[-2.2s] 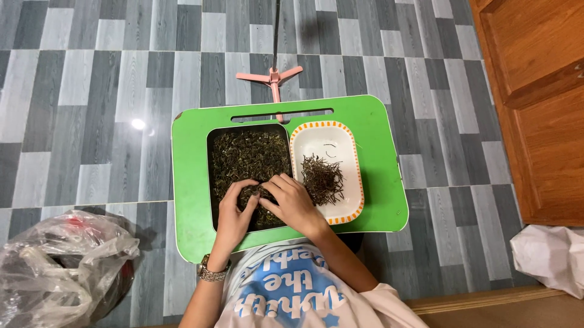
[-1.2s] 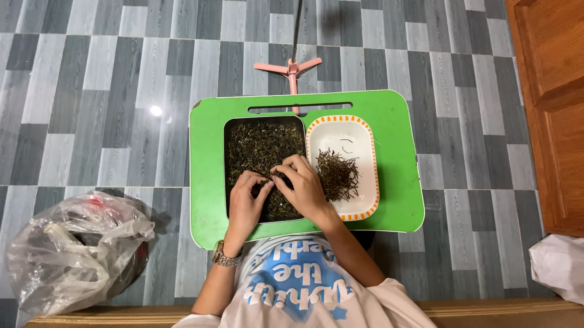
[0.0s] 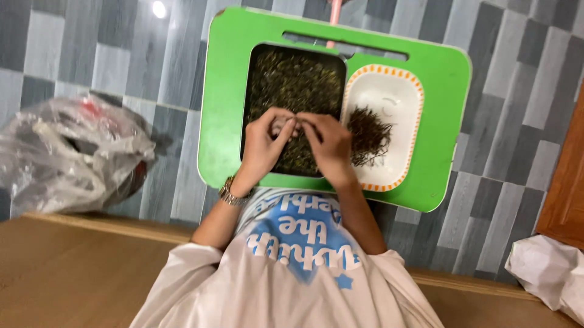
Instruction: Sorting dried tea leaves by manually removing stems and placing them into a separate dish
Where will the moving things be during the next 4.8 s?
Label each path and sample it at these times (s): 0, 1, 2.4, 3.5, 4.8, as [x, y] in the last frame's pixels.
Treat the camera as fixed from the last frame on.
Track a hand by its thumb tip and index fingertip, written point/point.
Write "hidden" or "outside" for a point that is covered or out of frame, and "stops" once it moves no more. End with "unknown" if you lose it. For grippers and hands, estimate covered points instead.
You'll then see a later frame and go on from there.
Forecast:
dried tea stem: [297, 119] [302, 127] [299, 135] [352, 138] hidden
left hand: [291, 122]/[295, 117] [296, 126]/[299, 127] [301, 142]/[298, 139] [279, 127]/[288, 125] [292, 133]/[286, 135]
right hand: [306, 125]/[298, 116] [304, 125]/[304, 123] [303, 137]/[306, 139] [355, 141]/[354, 137] [301, 135]/[298, 126]

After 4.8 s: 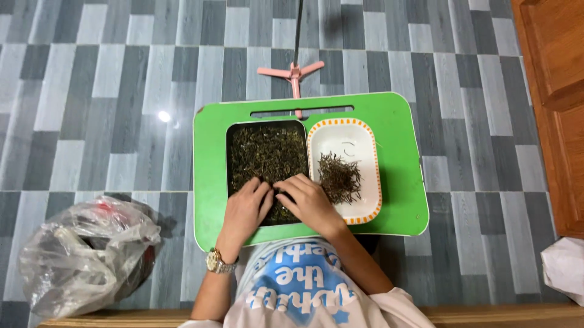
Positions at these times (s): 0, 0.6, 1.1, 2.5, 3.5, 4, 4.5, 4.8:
left hand: [273, 193]/[268, 196] [273, 193]/[271, 196] [279, 187]/[276, 191] [252, 180]/[252, 157] [275, 189]/[279, 186] [274, 193]/[265, 186] [269, 198]/[265, 176] [267, 196]/[263, 174]
right hand: [278, 194]/[275, 187] [281, 188]/[280, 187] [345, 145]/[344, 142] [317, 60]/[319, 46] [289, 205]/[288, 188] [285, 194]/[285, 175] [276, 192]/[271, 179] [278, 188]/[273, 178]

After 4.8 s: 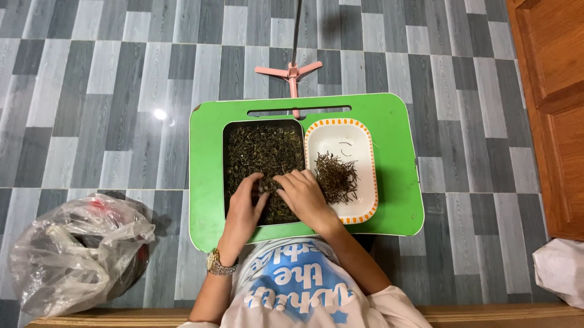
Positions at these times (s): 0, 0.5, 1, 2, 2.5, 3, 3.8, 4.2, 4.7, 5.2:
left hand: [267, 197]/[264, 174] [269, 193]/[269, 185] [269, 192]/[269, 188] [270, 193]/[264, 182] [254, 174]/[252, 177] [247, 145]/[251, 145] [250, 142]/[256, 140] [249, 141]/[256, 139] [248, 164]/[250, 161] [288, 194]/[284, 193]
right hand: [278, 189]/[274, 179] [278, 190]/[278, 185] [280, 190]/[277, 186] [277, 191]/[274, 185] [290, 197]/[288, 191] [299, 193]/[299, 188] [300, 194]/[300, 188] [300, 196]/[299, 189] [299, 192]/[299, 185] [289, 189]/[292, 189]

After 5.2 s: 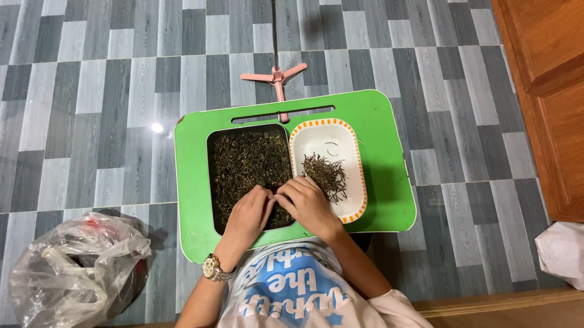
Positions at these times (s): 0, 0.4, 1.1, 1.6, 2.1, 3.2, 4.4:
left hand: [275, 200]/[271, 200] [262, 189]/[259, 181] [249, 190]/[251, 184] [254, 192]/[251, 185] [255, 189]/[255, 187] [258, 202]/[250, 197] [252, 200]/[248, 197]
right hand: [275, 195]/[277, 195] [304, 187]/[305, 187] [314, 189]/[318, 186] [311, 191]/[316, 190] [311, 192]/[313, 189] [274, 159]/[269, 164] [270, 165]/[271, 164]

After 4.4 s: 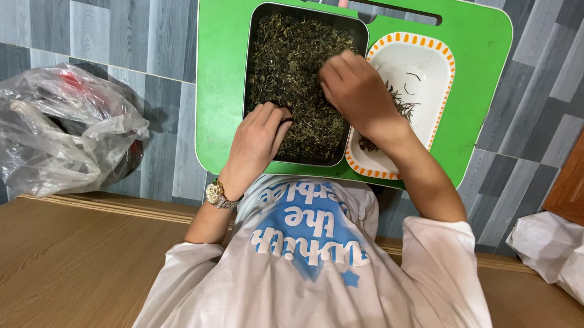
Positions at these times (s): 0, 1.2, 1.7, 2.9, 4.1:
left hand: [291, 122]/[287, 117] [260, 87]/[262, 86] [259, 91]/[266, 89] [281, 94]/[280, 91] [323, 124]/[322, 122]
right hand: [325, 79]/[327, 78] [373, 133]/[380, 132] [322, 121]/[329, 112] [313, 104]/[314, 104] [325, 120]/[328, 121]

